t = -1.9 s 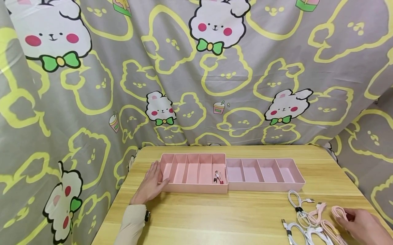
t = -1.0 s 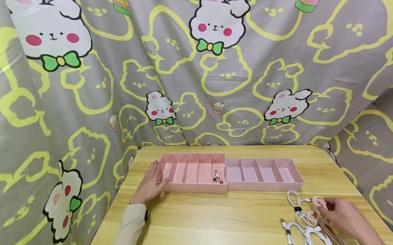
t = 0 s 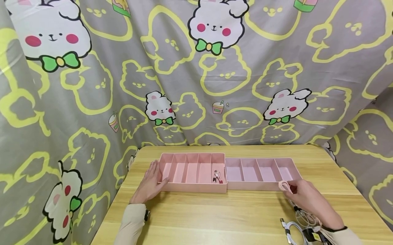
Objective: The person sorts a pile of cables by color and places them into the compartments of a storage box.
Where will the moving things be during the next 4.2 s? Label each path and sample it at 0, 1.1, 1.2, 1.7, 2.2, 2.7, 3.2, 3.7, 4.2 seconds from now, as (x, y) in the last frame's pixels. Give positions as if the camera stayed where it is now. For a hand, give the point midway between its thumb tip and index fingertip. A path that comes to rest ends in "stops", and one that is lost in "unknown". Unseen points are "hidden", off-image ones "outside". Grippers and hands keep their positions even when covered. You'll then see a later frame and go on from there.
small coiled pink cable: (285, 187) (264, 178) (262, 176) (251, 172) (240, 168) (230, 166) (221, 164) (214, 164) (208, 164)
right hand: (288, 194) (267, 186) (264, 184) (255, 179) (242, 176) (232, 173) (225, 171) (216, 170) (211, 169)

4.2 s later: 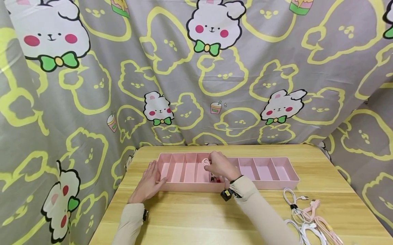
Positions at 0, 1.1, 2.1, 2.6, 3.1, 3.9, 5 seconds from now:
small coiled pink cable: (206, 163) (202, 164) (202, 164) (202, 165) (201, 165) (200, 176) (200, 176)

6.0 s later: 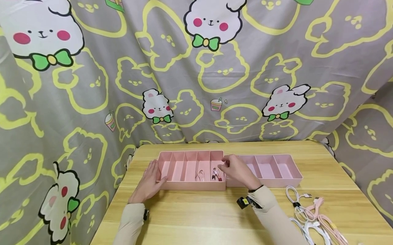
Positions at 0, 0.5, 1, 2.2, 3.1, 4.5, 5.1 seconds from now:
right hand: (221, 169) (232, 170) (247, 170) (293, 182) (315, 208) (324, 223) (333, 232)

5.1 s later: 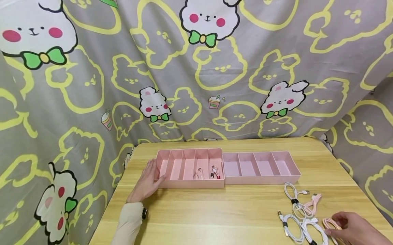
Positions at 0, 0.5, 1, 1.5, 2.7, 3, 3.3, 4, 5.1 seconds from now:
pink cable with yellow tie: (332, 226) (329, 221) (327, 217) (326, 213) (309, 203) (306, 201) (303, 199) (293, 192) (276, 182)

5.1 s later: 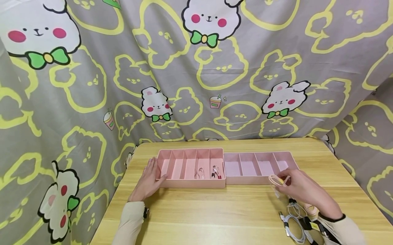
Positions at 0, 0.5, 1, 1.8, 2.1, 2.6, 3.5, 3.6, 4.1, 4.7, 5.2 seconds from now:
pink cable with yellow tie: (278, 182) (271, 178) (266, 176) (257, 172) (253, 170) (247, 168) (229, 163) (228, 162) (216, 161) (205, 160) (200, 159)
right hand: (276, 186) (270, 182) (264, 179) (256, 176) (253, 174) (247, 172) (230, 168) (227, 167) (217, 166) (208, 166) (203, 164)

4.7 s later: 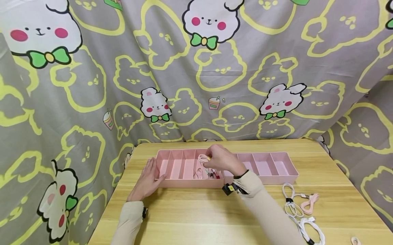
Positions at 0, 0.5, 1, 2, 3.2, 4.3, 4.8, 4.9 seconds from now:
pink cable with yellow tie: (204, 160) (199, 159) (194, 160) (190, 161) (190, 162) (190, 166) (190, 171) (190, 171)
right hand: (207, 165) (203, 164) (197, 163) (194, 163) stops

